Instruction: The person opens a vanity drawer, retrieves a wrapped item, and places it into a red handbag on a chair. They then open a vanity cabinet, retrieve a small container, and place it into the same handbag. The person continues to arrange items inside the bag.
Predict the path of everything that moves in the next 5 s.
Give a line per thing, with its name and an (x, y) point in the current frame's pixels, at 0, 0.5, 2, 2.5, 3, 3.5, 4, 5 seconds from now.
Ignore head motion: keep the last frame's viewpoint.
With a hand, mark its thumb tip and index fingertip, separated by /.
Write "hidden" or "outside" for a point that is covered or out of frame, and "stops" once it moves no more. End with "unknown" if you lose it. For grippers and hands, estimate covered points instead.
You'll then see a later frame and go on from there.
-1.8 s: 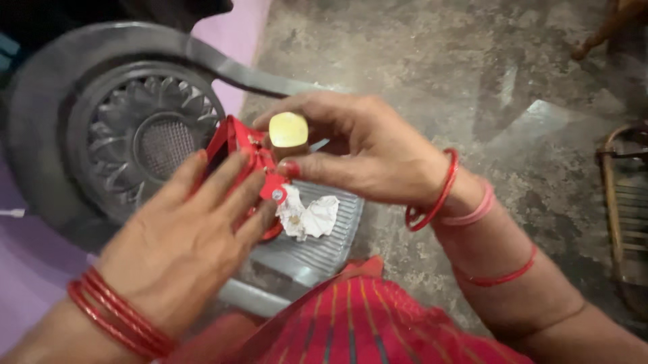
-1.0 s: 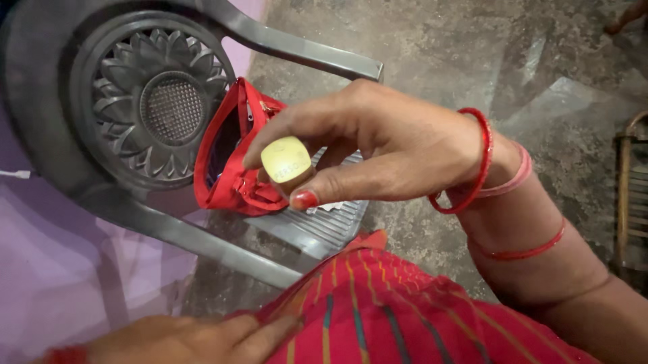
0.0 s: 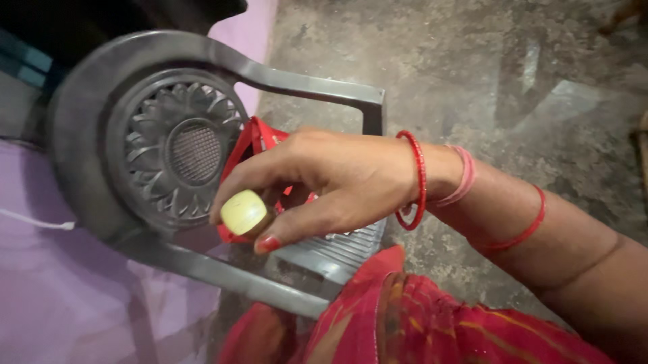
small gold-capped cosmetic bottle: (246, 214) (269, 192) (272, 158) (277, 156) (282, 153) (277, 175) (270, 199) hidden
red handbag: (261, 177) (261, 177) (225, 195) (239, 191) (247, 194) (240, 190) (238, 187) (236, 185)
left hand: (270, 228)/(306, 193) (265, 212)/(279, 170) (248, 207)/(239, 190) (299, 204)/(291, 198) (296, 202)/(286, 200) (263, 197)/(262, 189) (262, 197)/(265, 190) (258, 194)/(259, 187)
right hand: (264, 253)/(212, 221) (271, 219)/(243, 191) (264, 172)/(259, 153) (270, 167)/(265, 152) (273, 164)/(269, 150) (269, 182)/(266, 168) (265, 197)/(262, 189) (264, 209)/(265, 204)

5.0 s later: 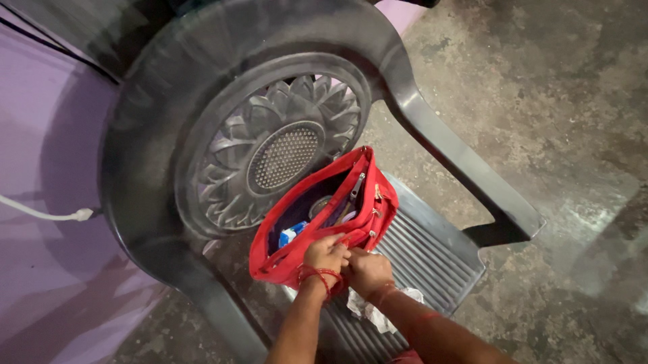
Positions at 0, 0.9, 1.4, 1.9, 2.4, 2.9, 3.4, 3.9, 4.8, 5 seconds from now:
small gold-capped cosmetic bottle: hidden (346, 260) (301, 230) stops
red handbag: (324, 222) (319, 223) (315, 239) (323, 234) stops
left hand: (343, 243)/(344, 233) (343, 252)/(344, 240) (342, 314)/(343, 292) outside unknown
right hand: (343, 265)/(346, 259) (365, 266)/(358, 256) (362, 291)/(350, 281) (321, 363)/(301, 342) unknown

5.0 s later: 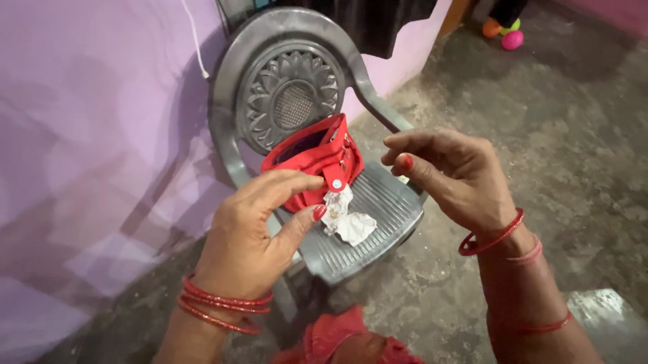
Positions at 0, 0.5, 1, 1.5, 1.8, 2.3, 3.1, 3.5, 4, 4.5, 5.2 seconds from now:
red handbag: (314, 162) (314, 162) (288, 144) (292, 153) (294, 156) (295, 156) (294, 151) (292, 144) (297, 148) (296, 151) (292, 150)
left hand: (314, 213)/(316, 179) (279, 116)/(283, 102) (285, 118)/(285, 114) (289, 139)/(290, 134) (293, 143)/(291, 138) (286, 145)/(287, 139) (295, 156)/(295, 144) (296, 160)/(294, 150) (281, 133)/(272, 123) (273, 145)/(271, 143) (267, 125)/(259, 123)
right hand: (401, 161)/(393, 142) (341, 90)/(337, 80) (318, 93)/(315, 92) (321, 136)/(321, 136) (316, 150)/(315, 149) (324, 146)/(321, 141) (309, 139)/(303, 131) (300, 127)/(290, 117) (306, 132)/(298, 124) (301, 138)/(296, 133) (295, 134)/(287, 127)

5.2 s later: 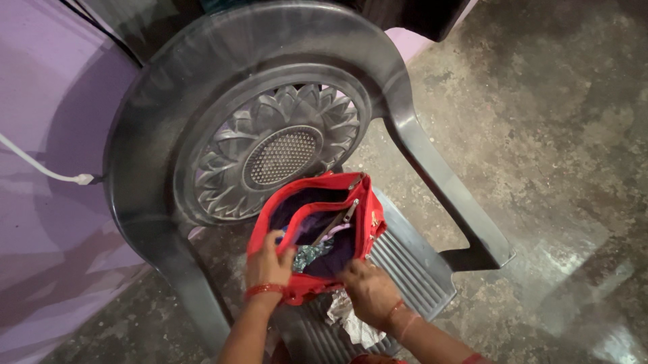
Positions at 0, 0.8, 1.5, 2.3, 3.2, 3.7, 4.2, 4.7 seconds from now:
red handbag: (317, 236) (317, 234) (319, 231) (318, 225) (323, 234) (322, 242) (322, 241) (324, 247)
left hand: (296, 248)/(280, 234) (299, 264)/(290, 259) (299, 260)/(290, 260) (304, 259)/(295, 247) (333, 297)/(319, 276) (339, 304)/(312, 275) (326, 313)/(316, 279) (323, 307)/(308, 278)
right hand: (347, 287)/(335, 274) (361, 296)/(346, 269) (366, 280)/(372, 278) (356, 242)/(348, 243) (354, 279)/(341, 262) (360, 289)/(351, 275) (351, 273)/(328, 244) (348, 286)/(341, 250)

